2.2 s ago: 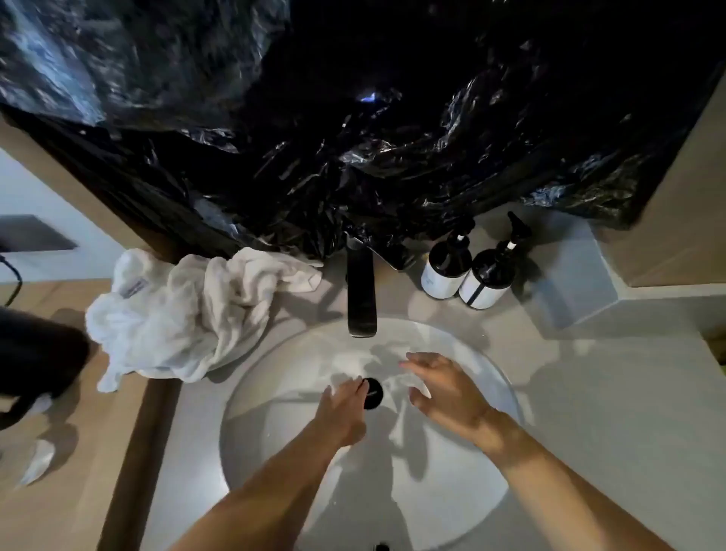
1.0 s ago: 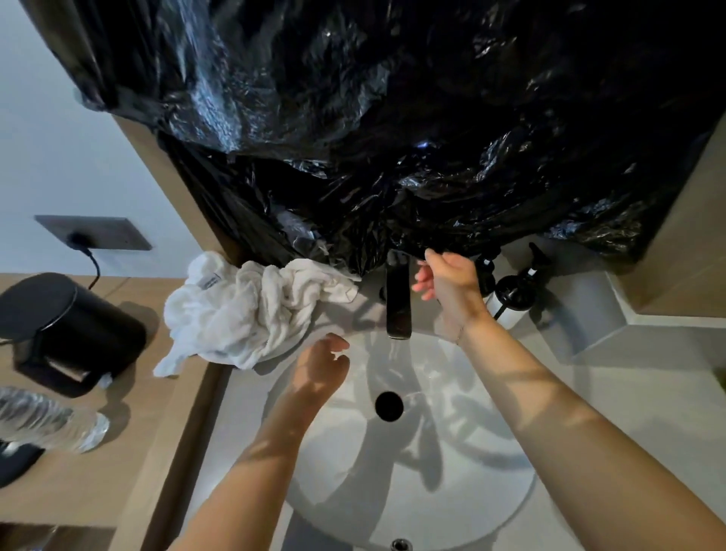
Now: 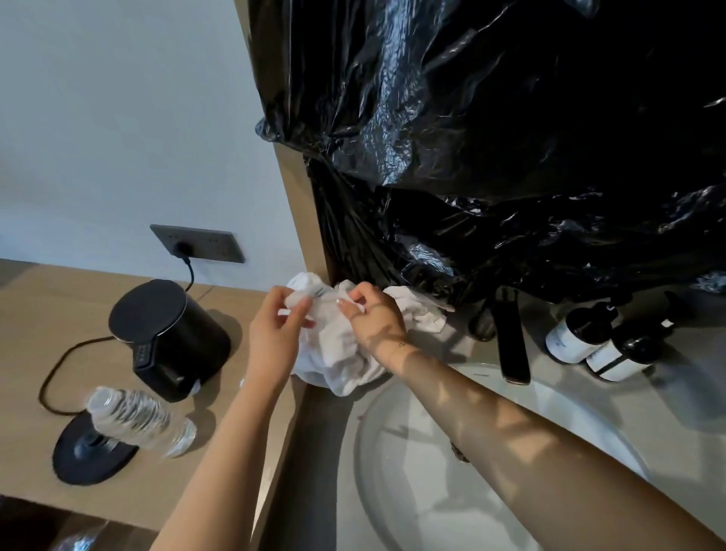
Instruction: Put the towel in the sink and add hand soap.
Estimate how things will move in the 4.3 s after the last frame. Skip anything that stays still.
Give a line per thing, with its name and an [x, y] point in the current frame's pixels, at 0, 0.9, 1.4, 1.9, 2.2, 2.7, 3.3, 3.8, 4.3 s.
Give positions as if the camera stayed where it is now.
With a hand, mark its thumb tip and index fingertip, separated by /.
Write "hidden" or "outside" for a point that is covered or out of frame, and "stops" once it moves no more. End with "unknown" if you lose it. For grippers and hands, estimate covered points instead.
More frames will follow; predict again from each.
white towel with a label: [327, 335] [415, 348] [651, 437] [558, 455] [478, 443] [462, 466] [472, 471] stops
dark soap pump bottle with striped white label: [626, 349] [626, 349] [626, 349] [626, 349] [626, 349] [626, 349] [626, 349] [626, 349] [656, 393]
left hand: [308, 295]/[305, 301] [388, 301]/[382, 268] outside [540, 414]/[525, 408] [440, 430]/[437, 401] [461, 486]/[460, 441] [489, 447]/[486, 409] [515, 447]/[504, 414] [513, 456]/[517, 436]
right hand: [338, 298]/[349, 305] [607, 154]/[579, 170] [712, 361]/outside [600, 447]/[627, 386] [549, 450]/[541, 417] [486, 479]/[484, 422] [569, 444]/[564, 407] [607, 367]/[648, 336] [642, 405]/[670, 368]

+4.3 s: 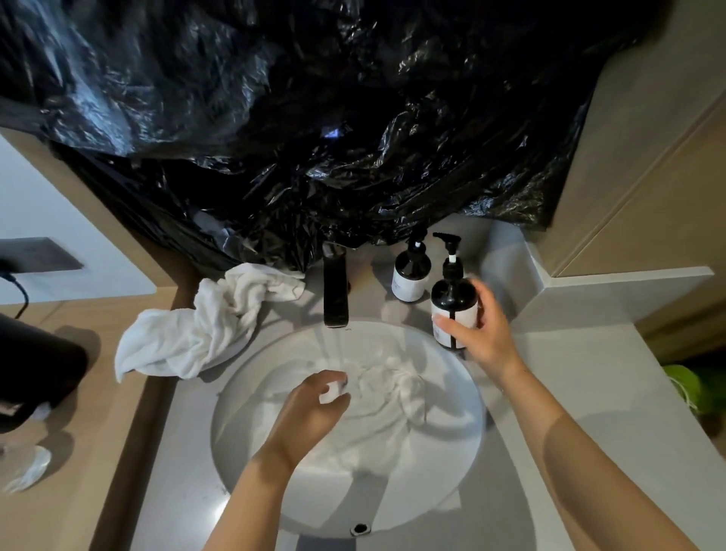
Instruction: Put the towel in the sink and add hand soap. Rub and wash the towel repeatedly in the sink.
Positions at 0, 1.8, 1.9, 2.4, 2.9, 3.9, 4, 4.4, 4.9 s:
white towel with a label: [363, 418] [363, 418] [363, 418] [363, 418] [363, 418] [351, 418] [352, 424] [346, 418] [348, 396]
dark soap pump bottle with striped white label: [454, 309] [417, 416] [422, 414] [449, 327] [447, 279] stops
left hand: [346, 392]/[349, 374] [337, 366]/[351, 346] [335, 370]/[349, 346] [357, 376]/[354, 352] [356, 393]/[355, 371] [342, 431]/[330, 389] [346, 436]/[332, 403] [342, 399]/[326, 389] [319, 377]/[314, 376]
right hand: [433, 321]/[453, 284] [399, 442]/[396, 389] [405, 439]/[404, 389] [423, 334]/[450, 305] [428, 288]/[460, 260] [346, 427]/[348, 385] [355, 436]/[347, 389] [351, 389]/[362, 398] [371, 350]/[383, 364]

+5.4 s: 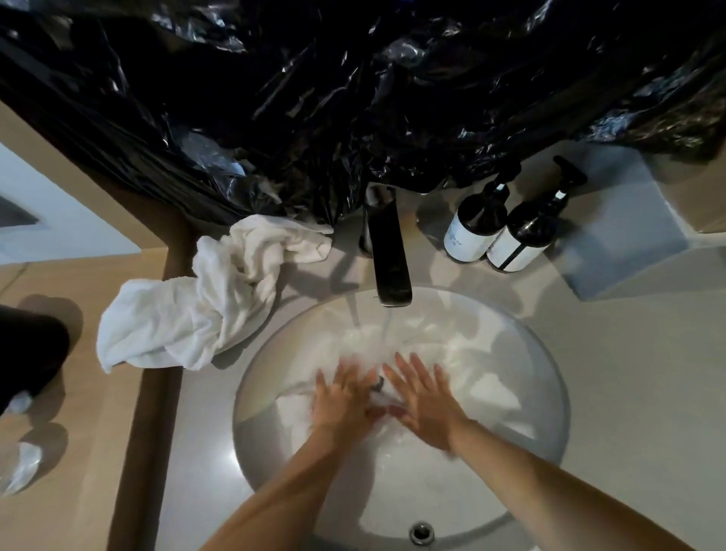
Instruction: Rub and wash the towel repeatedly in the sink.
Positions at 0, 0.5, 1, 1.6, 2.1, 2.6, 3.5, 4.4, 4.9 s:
white towel with a label: [380, 403] [386, 394] [429, 371] [385, 400] [401, 387] [435, 372] [392, 383] [400, 387] [387, 388]
left hand: [390, 404]/[373, 361] [389, 371]/[372, 365] [426, 351]/[418, 359] [387, 393]/[368, 363] [411, 380]/[388, 355] [417, 373]/[410, 370] [373, 367]/[373, 365] [355, 385]/[355, 385] [391, 399]/[369, 359]
right hand: [390, 405]/[387, 364] [390, 371]/[396, 355] [436, 329]/[453, 313] [385, 393]/[387, 368] [407, 377]/[405, 354] [442, 370]/[453, 343] [397, 375]/[396, 365] [431, 369]/[436, 380] [392, 393]/[390, 361]

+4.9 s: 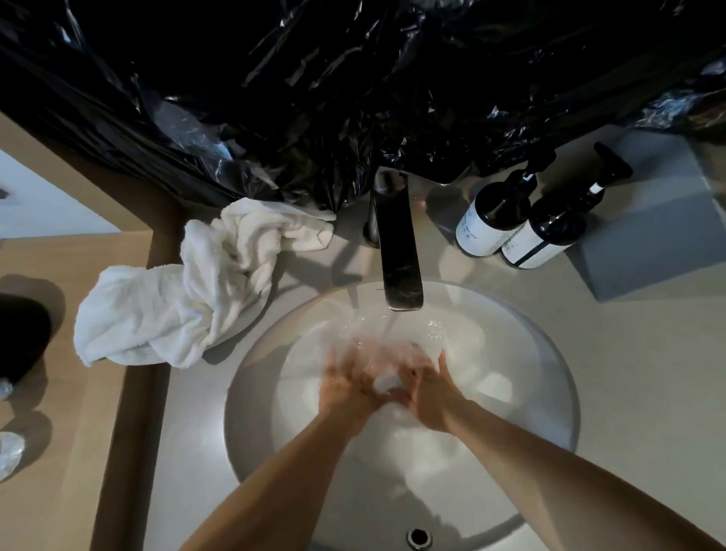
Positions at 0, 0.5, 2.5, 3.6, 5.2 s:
white towel with a label: [386, 381] [411, 386] [386, 373] [390, 394] [407, 394]
left hand: [390, 395]/[369, 351] [409, 342]/[411, 349] [363, 342]/[363, 355] [367, 418]/[363, 404] [385, 401]/[389, 380]
right hand: [392, 388]/[391, 354] [419, 347]/[415, 357] [395, 354]/[397, 351] [411, 407]/[414, 389] [432, 379]/[430, 363]

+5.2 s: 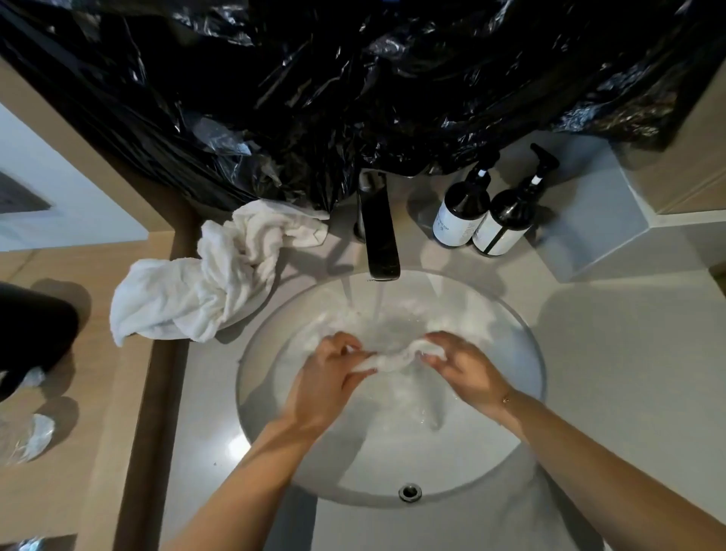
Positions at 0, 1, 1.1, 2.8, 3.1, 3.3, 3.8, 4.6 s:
white towel with a label: [395, 366] [386, 361] [387, 366] [383, 356] [370, 368] [378, 372] [382, 356] [371, 363]
left hand: [375, 370]/[379, 353] [383, 343]/[371, 343] [385, 341]/[377, 347] [396, 360]/[379, 324] [354, 350]/[341, 339] [375, 362]/[364, 334] [375, 337]/[369, 331] [372, 363]/[352, 352]
right hand: [417, 352]/[416, 341] [391, 358]/[388, 336] [395, 362]/[395, 339] [387, 357]/[386, 337] [395, 363]/[389, 337] [381, 363]/[387, 335] [386, 347]/[385, 341] [372, 375]/[377, 355]

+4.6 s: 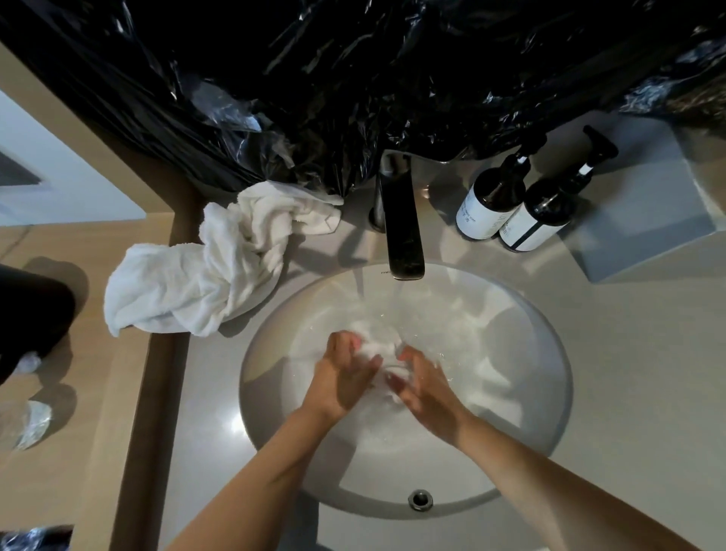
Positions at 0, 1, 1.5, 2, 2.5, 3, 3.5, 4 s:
white towel with a label: [382, 361] [390, 355] [391, 366] [390, 358] [383, 369] [393, 369] [395, 384] [395, 384]
left hand: [384, 361]/[362, 348] [381, 348]/[369, 353] [388, 348]/[379, 339] [377, 333]/[371, 338] [384, 374]/[365, 346] [384, 367]/[374, 330] [374, 348]/[370, 316] [368, 318]/[362, 287]
right hand: [384, 374]/[388, 352] [402, 358]/[402, 349] [408, 375]/[405, 349] [395, 348]/[401, 341] [393, 388]/[390, 342] [415, 386]/[410, 365] [428, 334]/[417, 306] [438, 209]/[441, 137]

